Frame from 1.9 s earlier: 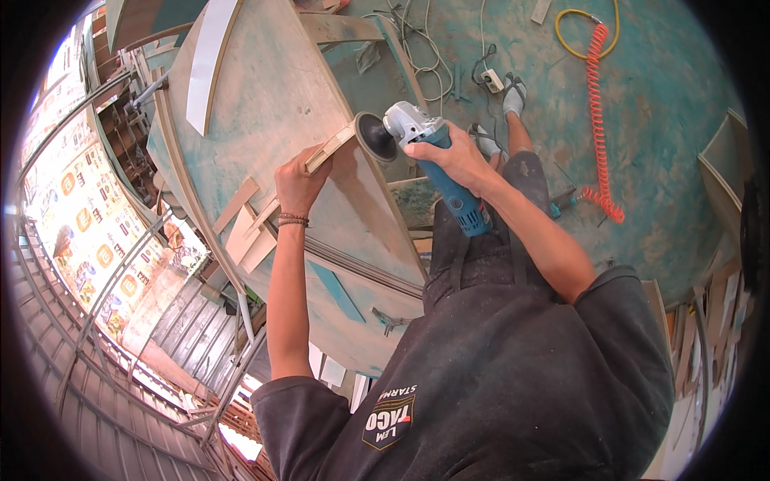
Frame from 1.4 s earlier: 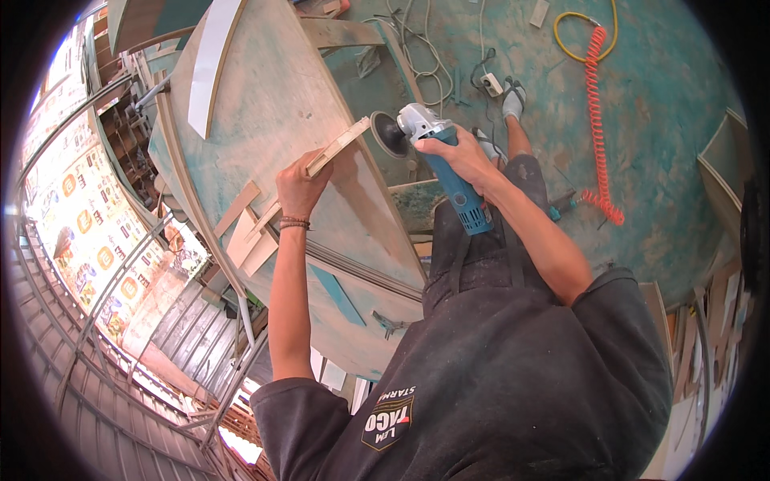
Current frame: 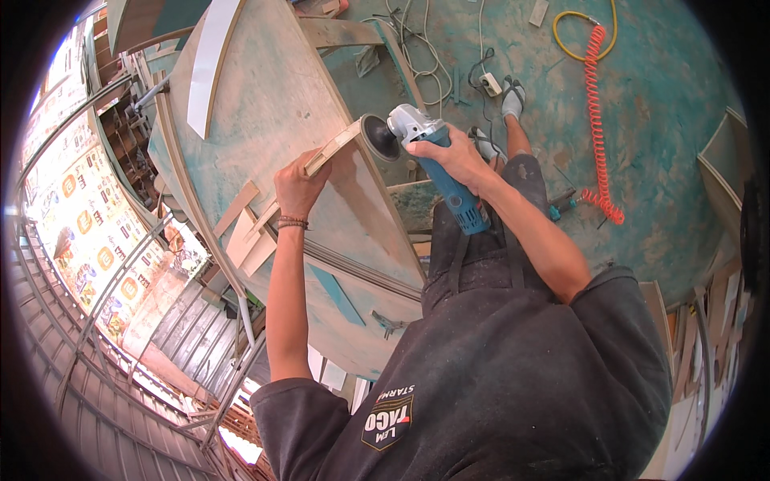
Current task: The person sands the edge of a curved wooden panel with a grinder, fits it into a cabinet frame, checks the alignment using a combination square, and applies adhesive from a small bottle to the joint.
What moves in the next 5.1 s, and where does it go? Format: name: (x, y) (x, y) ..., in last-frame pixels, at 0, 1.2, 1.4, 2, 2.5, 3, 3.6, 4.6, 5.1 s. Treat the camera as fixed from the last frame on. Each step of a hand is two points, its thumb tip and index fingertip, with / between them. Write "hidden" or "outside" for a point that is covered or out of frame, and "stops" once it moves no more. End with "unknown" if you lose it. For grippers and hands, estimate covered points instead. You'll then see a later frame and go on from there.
blue angle grinder: (438, 160) (433, 164) (428, 171) (427, 173) (430, 173) (434, 164) (441, 154) (598, 124) (592, 114)
white-faced wooden panel: (306, 171) (305, 173) (305, 172) (305, 172) (306, 171) (306, 172) (306, 166) (295, 167) (249, 196)
left hand: (327, 160)/(322, 152) (329, 160)/(322, 154) (329, 159)/(322, 154) (329, 160)/(322, 154) (329, 160)/(321, 155) (329, 161)/(321, 154) (331, 153)/(324, 150) (288, 185)/(270, 175) (239, 210)/(238, 201)
right hand: (412, 148)/(423, 135) (407, 156)/(418, 141) (402, 164)/(414, 147) (402, 167)/(414, 147) (404, 165)/(417, 147) (410, 148)/(420, 137) (418, 138)/(424, 132) (614, 88)/(591, 92) (614, 80)/(588, 84)

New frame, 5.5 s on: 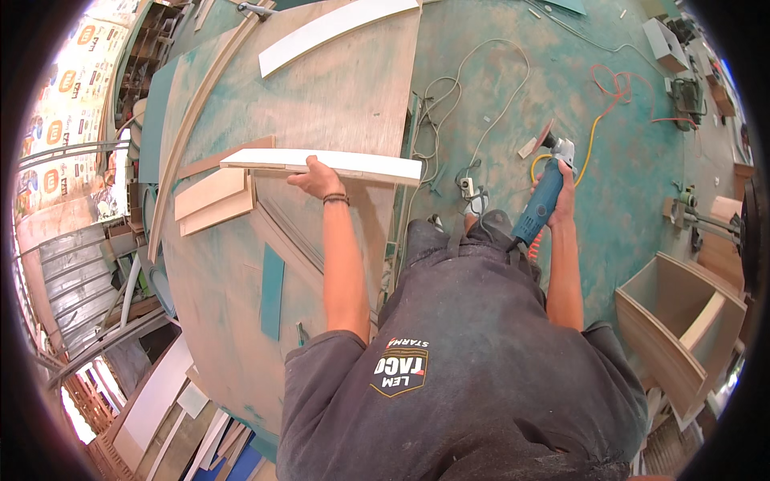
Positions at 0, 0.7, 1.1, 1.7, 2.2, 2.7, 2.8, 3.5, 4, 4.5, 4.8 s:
blue angle grinder: (549, 185) (482, 195) (462, 216) (453, 219) (465, 220) (473, 221) (473, 220) (452, 217) (449, 218) stops
white-faced wooden panel: (321, 164) (334, 155) (337, 159) (332, 157) (358, 175) (357, 182) (353, 173) (352, 157) stops
left hand: (311, 158)/(301, 168) (321, 149)/(304, 159) (316, 145)/(289, 143) (318, 141)/(324, 131) (387, 195)/(388, 160) (373, 209)/(391, 177) (368, 196)/(387, 172) (380, 169)/(393, 160) stops
right hand: (563, 162)/(547, 167) (477, 179)/(476, 182) (460, 201)/(456, 199) (451, 204)/(447, 199) (465, 206)/(460, 204) (476, 207)/(471, 205) (474, 208)/(470, 205) (447, 205)/(446, 198) (443, 204)/(442, 200) stops

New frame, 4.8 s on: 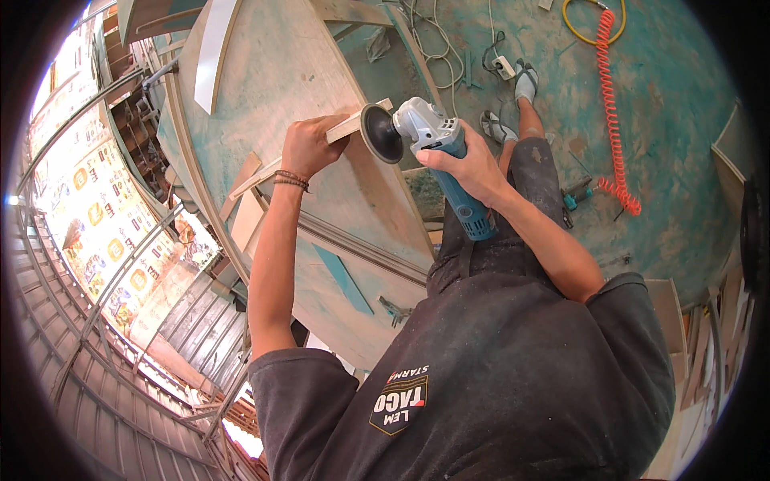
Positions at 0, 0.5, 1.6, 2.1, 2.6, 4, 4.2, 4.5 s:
right hand: (424, 155)/(434, 133) (425, 153)/(435, 133) (429, 147)/(438, 131) (433, 137)/(441, 128) (437, 137)/(443, 128) (433, 145)/(441, 130) (434, 144)/(443, 130) (430, 149)/(439, 130)

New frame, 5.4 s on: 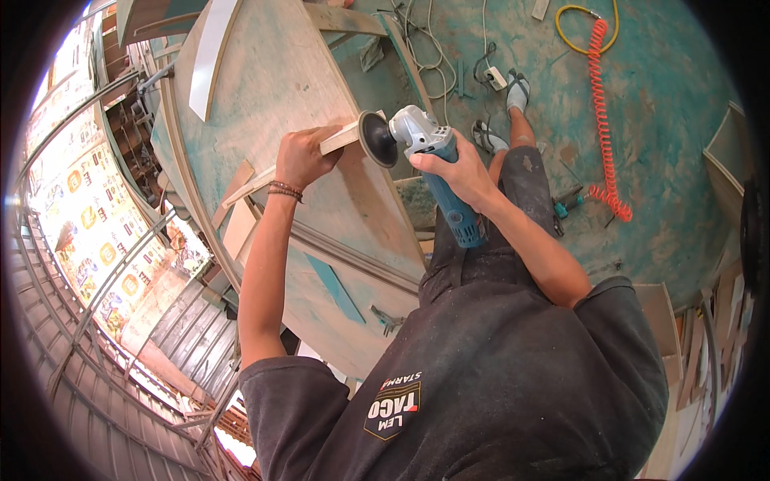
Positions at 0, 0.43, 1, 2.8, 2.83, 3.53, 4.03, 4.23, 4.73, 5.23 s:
blue angle grinder: (437, 168) (438, 168) (448, 161) (422, 263) (420, 264) (285, 222) (239, 81) (226, 91) (238, 82) (258, 144)
white-faced wooden panel: (302, 154) (304, 154) (303, 154) (278, 176) (278, 176) (278, 176) (278, 176) (275, 180) (306, 167) (426, 213)
left hand: (339, 145)/(344, 130) (341, 144)/(347, 130) (338, 145)/(342, 132) (515, 250)/(479, 229) (514, 246)/(478, 228) (455, 197)/(464, 146) (368, 52)/(321, 76) (337, 114)/(305, 166) (368, 130)/(382, 134) (587, 241)/(560, 228)
right hand: (416, 161)/(426, 141) (413, 165)/(425, 142) (427, 144)/(435, 136) (520, 77)/(501, 85) (516, 75)/(496, 83) (379, 49)/(377, 62) (316, 62)/(319, 36) (296, 67)/(296, 54) (282, 69)/(273, 45) (407, 214)/(418, 212)

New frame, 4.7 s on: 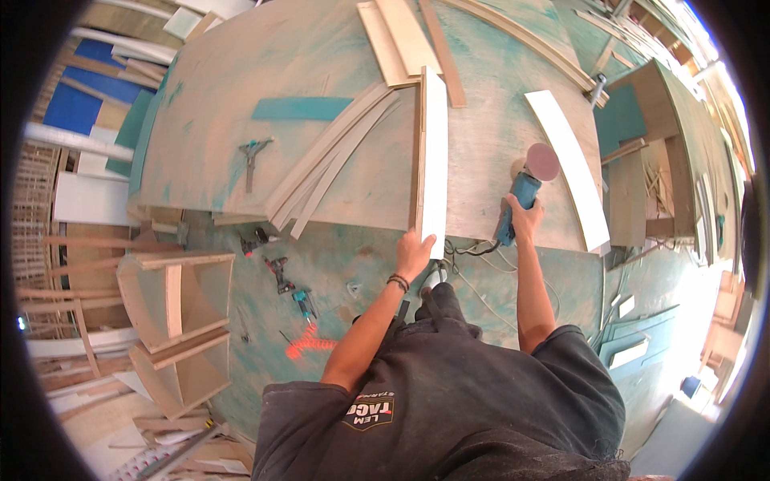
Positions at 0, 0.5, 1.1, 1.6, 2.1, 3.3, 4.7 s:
blue angle grinder: (525, 192) (476, 243) hidden hidden hidden hidden hidden
white-faced wooden panel: (431, 162) (369, 263) (246, 356) (212, 385) (189, 403) (199, 375) (184, 375)
left hand: (433, 238)/(425, 239) (342, 364)/(344, 344) (266, 427)/(269, 416) (229, 447)/(225, 430) (173, 432)/(177, 430) (196, 407)/(195, 398) (190, 396)/(186, 404)
right hand: (510, 196)/(530, 197) (379, 265)/(370, 258) (226, 358)/(225, 348) (192, 358)/(194, 356) (184, 371)/(192, 375) (184, 356)/(186, 351) (182, 367)/(181, 361)

